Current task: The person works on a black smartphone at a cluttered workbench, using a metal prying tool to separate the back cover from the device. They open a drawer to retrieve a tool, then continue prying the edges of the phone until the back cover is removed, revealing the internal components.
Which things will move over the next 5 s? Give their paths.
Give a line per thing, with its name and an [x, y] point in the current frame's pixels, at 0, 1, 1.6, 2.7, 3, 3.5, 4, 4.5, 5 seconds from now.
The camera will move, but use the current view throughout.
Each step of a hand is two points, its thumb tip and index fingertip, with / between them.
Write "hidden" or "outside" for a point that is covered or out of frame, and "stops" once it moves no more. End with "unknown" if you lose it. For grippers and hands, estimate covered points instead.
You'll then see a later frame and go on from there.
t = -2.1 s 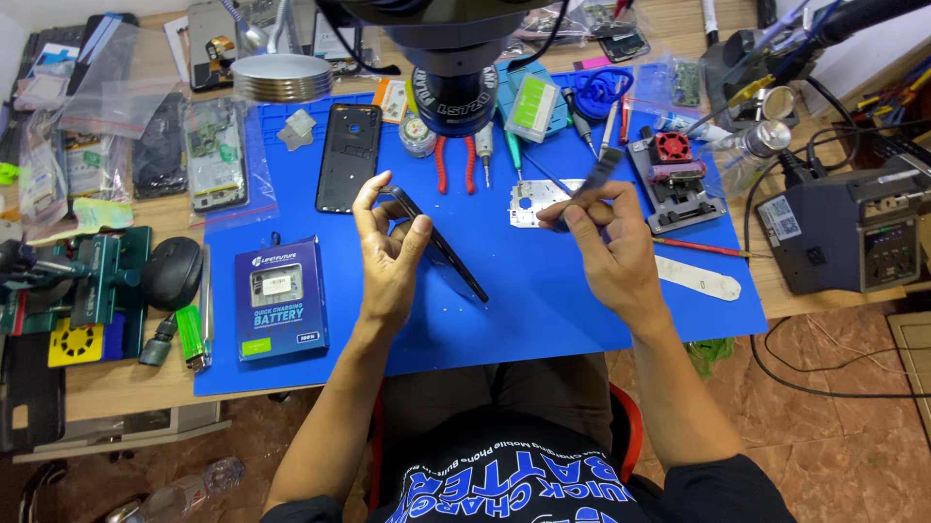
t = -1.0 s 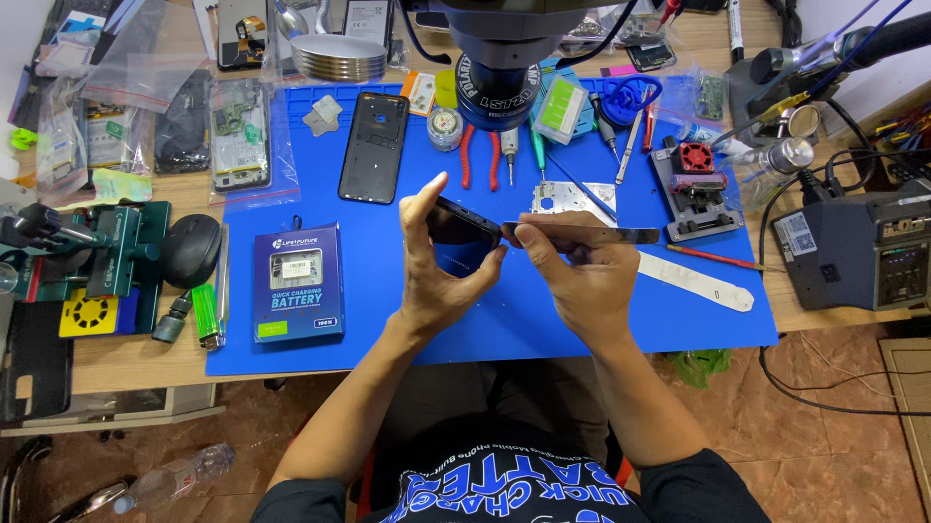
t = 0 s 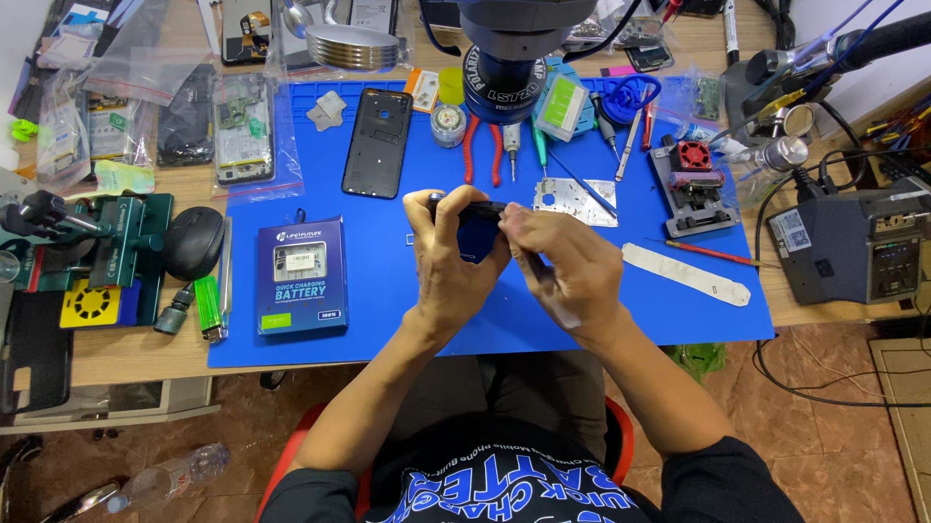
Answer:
black smartphone: [477, 230] [484, 237] [495, 238] [487, 233] [483, 230] [469, 230] [445, 236] [439, 255] [441, 255]
flat metal prying tool: [532, 264] [557, 252] [582, 238] [564, 246] [560, 245] [546, 252] [582, 249] [569, 271] [542, 276]
silver gooseneck lamp: [354, 46] [354, 46] [354, 46] [354, 46] [402, 91] [424, 121] stops
left hand: [506, 232]/[485, 196] [516, 245]/[481, 175] [528, 246]/[499, 178] [390, 162]/[327, 106] [372, 113]/[367, 75] [391, 201]/[371, 176] [467, 250]/[506, 190] [510, 250]/[490, 243] [513, 254]/[500, 240]
right hand: [497, 226]/[509, 245] [508, 233]/[522, 230] [520, 215]/[531, 212] [535, 212]/[543, 208] [526, 211]/[540, 214] [502, 209]/[510, 203] [528, 220]/[538, 222] [517, 248]/[530, 254] [515, 253]/[528, 264]

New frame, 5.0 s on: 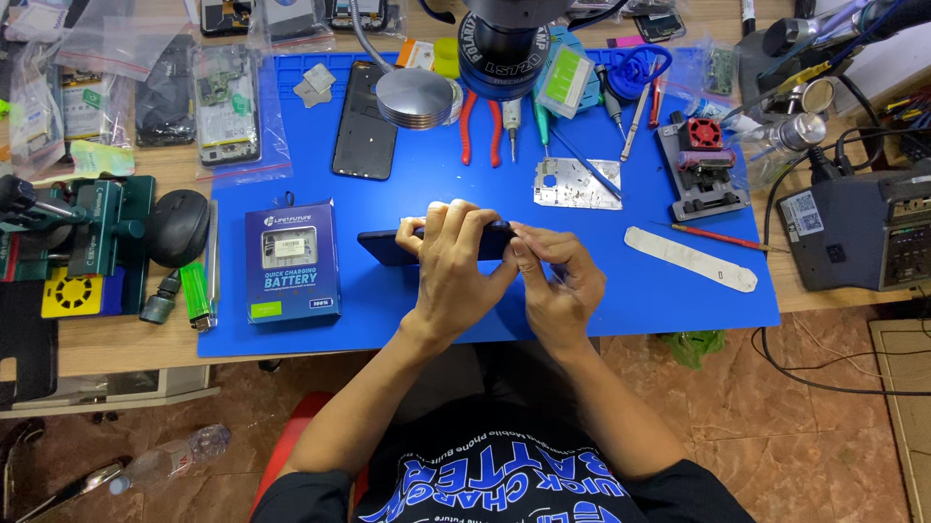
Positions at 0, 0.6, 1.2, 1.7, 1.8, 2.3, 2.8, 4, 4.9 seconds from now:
black smartphone: [435, 243] [438, 238] [454, 241] [454, 238] [455, 237] [441, 242] [444, 252] [446, 257] [438, 261]
flat metal prying tool: [541, 264] [572, 263] [581, 267] [577, 263] [578, 263] [535, 281] [586, 268] [569, 265] [534, 305]
left hand: [510, 241]/[497, 227] [513, 238]/[497, 217] [518, 259]/[486, 215] [520, 252]/[493, 215] [520, 248]/[497, 214] [516, 236]/[504, 208] [522, 253]/[508, 241] [517, 262]/[511, 250] [497, 264]/[472, 250]
right hand: [512, 241]/[526, 252] [513, 231]/[527, 236] [521, 245]/[539, 251] [521, 234]/[535, 241] [524, 235]/[539, 241] [512, 225]/[517, 241] [537, 250]/[549, 255] [531, 254]/[537, 251] [496, 270]/[492, 275]

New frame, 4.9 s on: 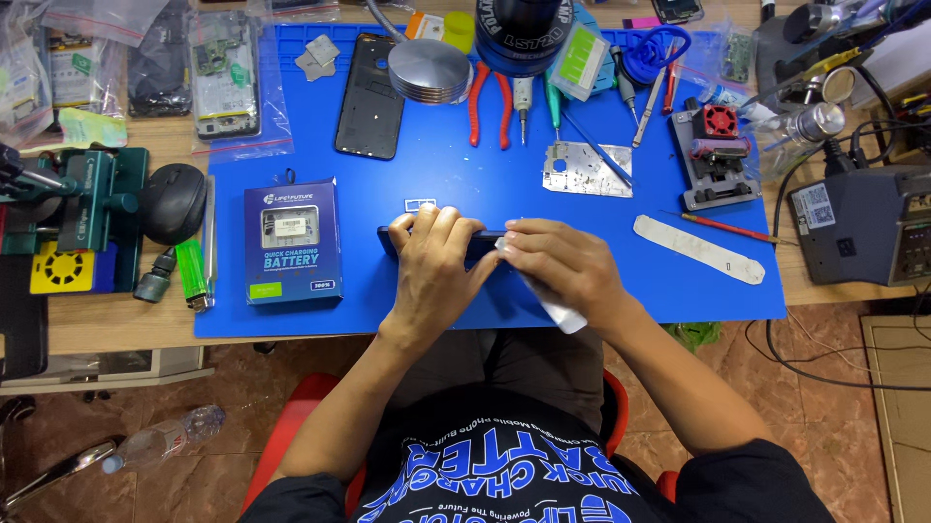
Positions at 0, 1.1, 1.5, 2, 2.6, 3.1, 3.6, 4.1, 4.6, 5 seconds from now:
black smartphone: [444, 244] [487, 243] [488, 239] [490, 242] [490, 242] [492, 241] [501, 232] [481, 225] [474, 199] [478, 207]
flat metal prying tool: [544, 291] [583, 242] [591, 292] [588, 297] [592, 290] [593, 293] [649, 204] [559, 169] stops
left hand: [504, 249]/[479, 234] [466, 238]/[434, 207] [504, 237]/[416, 177] [480, 236]/[443, 200] [454, 226]/[448, 213] [439, 215]/[447, 208] [435, 194]/[449, 170] [426, 186]/[430, 162] [499, 236]/[442, 156] [499, 234]/[449, 163]
right hand: [506, 254]/[502, 259] [537, 236]/[546, 234] [538, 257]/[543, 260] [537, 259]/[540, 261] [536, 256]/[542, 260] [540, 255]/[545, 261] [588, 184]/[593, 188] [507, 277]/[521, 199] [504, 262]/[507, 210] [507, 264]/[511, 223]

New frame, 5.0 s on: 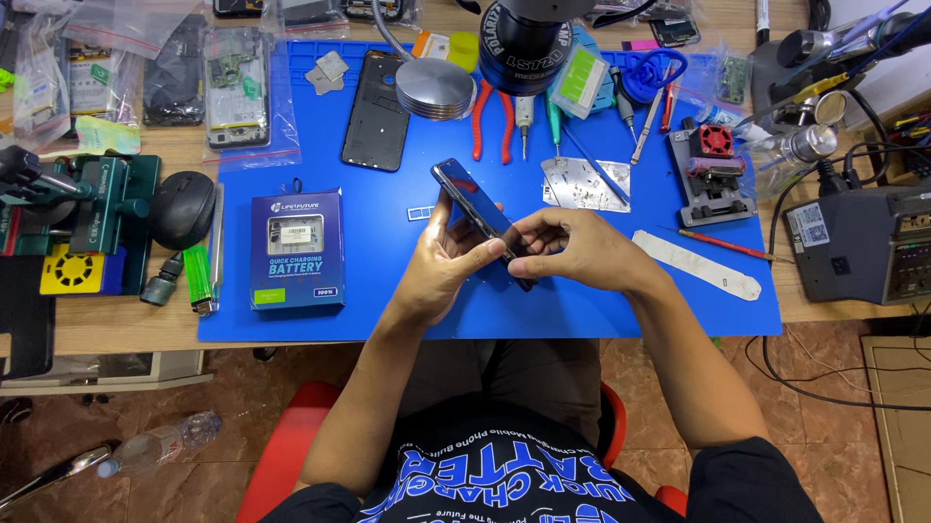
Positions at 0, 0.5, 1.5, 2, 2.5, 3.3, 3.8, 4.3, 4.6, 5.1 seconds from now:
black smartphone: [482, 218] [483, 222] [502, 234] [482, 229] [498, 242] [482, 238] [482, 233] [481, 228] stops
flat metal prying tool: [560, 186] [560, 186] [566, 178] [516, 212] [526, 173] [606, 203] [570, 226] [537, 282] [544, 279] [599, 208]
left hand: [501, 245]/[455, 175] [499, 242]/[441, 173] [539, 252]/[438, 169] [535, 253]/[438, 171] [541, 259]/[446, 165] [450, 211]/[484, 199] [465, 203]/[463, 179] [481, 207]/[440, 179] [508, 232]/[437, 170] [515, 235]/[448, 151]
right hand: [509, 274]/[513, 234] [528, 237]/[531, 216] [509, 196]/[523, 180] [477, 207]/[495, 206] [471, 190]/[497, 196] [555, 183]/[563, 183] [542, 211]/[511, 197] [511, 268]/[499, 216] [517, 266]/[504, 220] [564, 196]/[532, 188]

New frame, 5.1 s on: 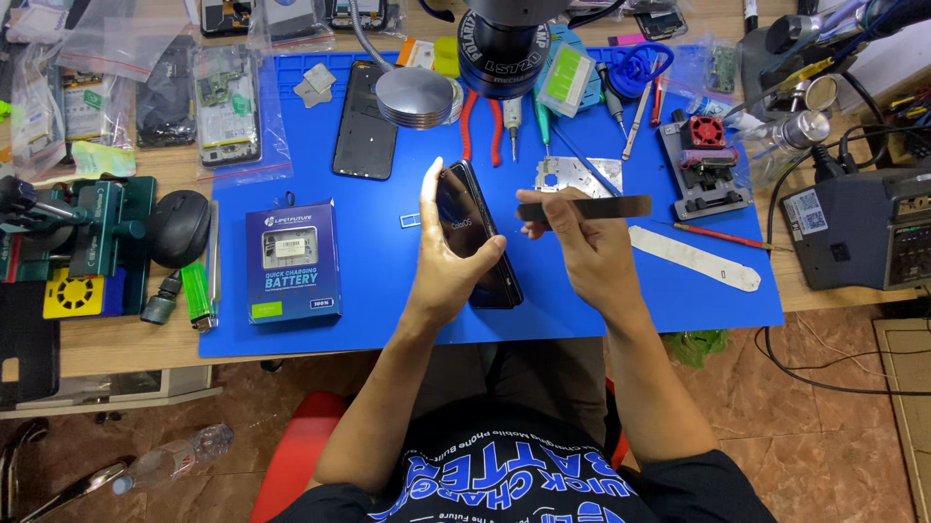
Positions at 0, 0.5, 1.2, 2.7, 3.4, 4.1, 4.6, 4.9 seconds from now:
black smartphone: [477, 232] [480, 232] [476, 223] [446, 213] [470, 231] [488, 227] [495, 233] [499, 236]
flat metal prying tool: [585, 209] [560, 198] [554, 197] [518, 197] stops
left hand: [504, 240]/[435, 159] [517, 243]/[442, 159] [518, 243]/[414, 175] [440, 204]/[419, 181] [471, 240]/[422, 174] [423, 217]/[426, 189] [427, 233]/[436, 216] [431, 244]/[436, 203]
right hand: [550, 199]/[518, 193] [504, 191]/[515, 170] [501, 179]/[510, 171] [469, 283]/[481, 205] [500, 295]/[502, 237] [517, 298]/[531, 226] [531, 292]/[533, 217] [538, 291]/[537, 213]

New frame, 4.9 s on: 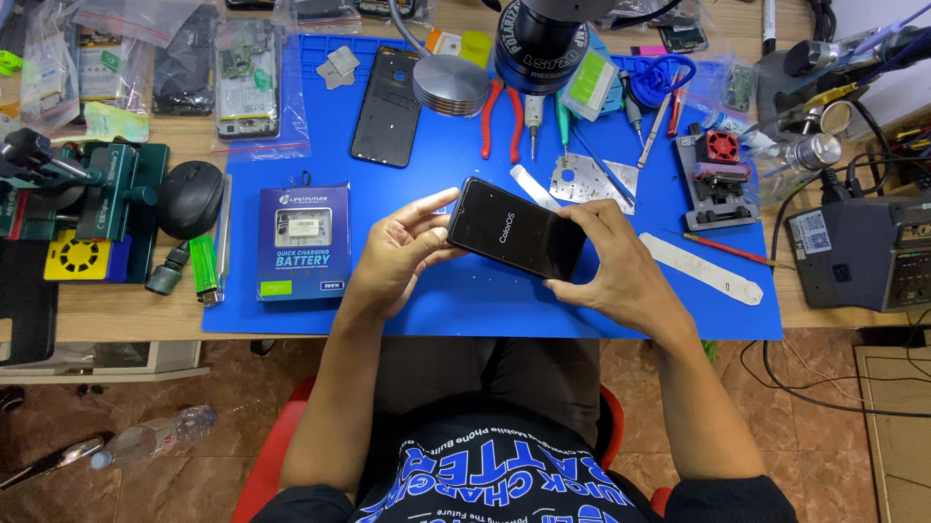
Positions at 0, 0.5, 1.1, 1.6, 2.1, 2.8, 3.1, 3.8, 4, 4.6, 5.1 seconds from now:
black smartphone: [516, 231] [478, 233] [475, 232] [471, 239] [494, 249] [507, 236] [506, 239] [499, 239] [501, 239] [496, 242] [508, 238]
flat metal prying tool: [538, 193] [538, 193] [538, 193] [547, 193] [545, 214] [620, 226] [625, 256] [586, 290] [586, 288] [594, 274] [616, 217]
left hand: [449, 234]/[455, 194] [433, 217]/[439, 180] [395, 198]/[462, 186] [399, 196]/[481, 170] [441, 227]/[534, 201] [482, 240]/[550, 209] [486, 240]/[550, 210] [480, 234]/[547, 209] [487, 240]/[552, 210] [472, 233]/[539, 204] [487, 239]/[543, 203]
right hand: [550, 289]/[555, 212] [504, 304]/[516, 242] [488, 311]/[515, 238] [547, 220]/[553, 205] [557, 225]/[553, 218] [559, 225]/[568, 210] [536, 239]/[535, 245] [537, 253]/[518, 251] [554, 257]/[519, 238] [537, 233]/[520, 230] [561, 196]/[541, 201]

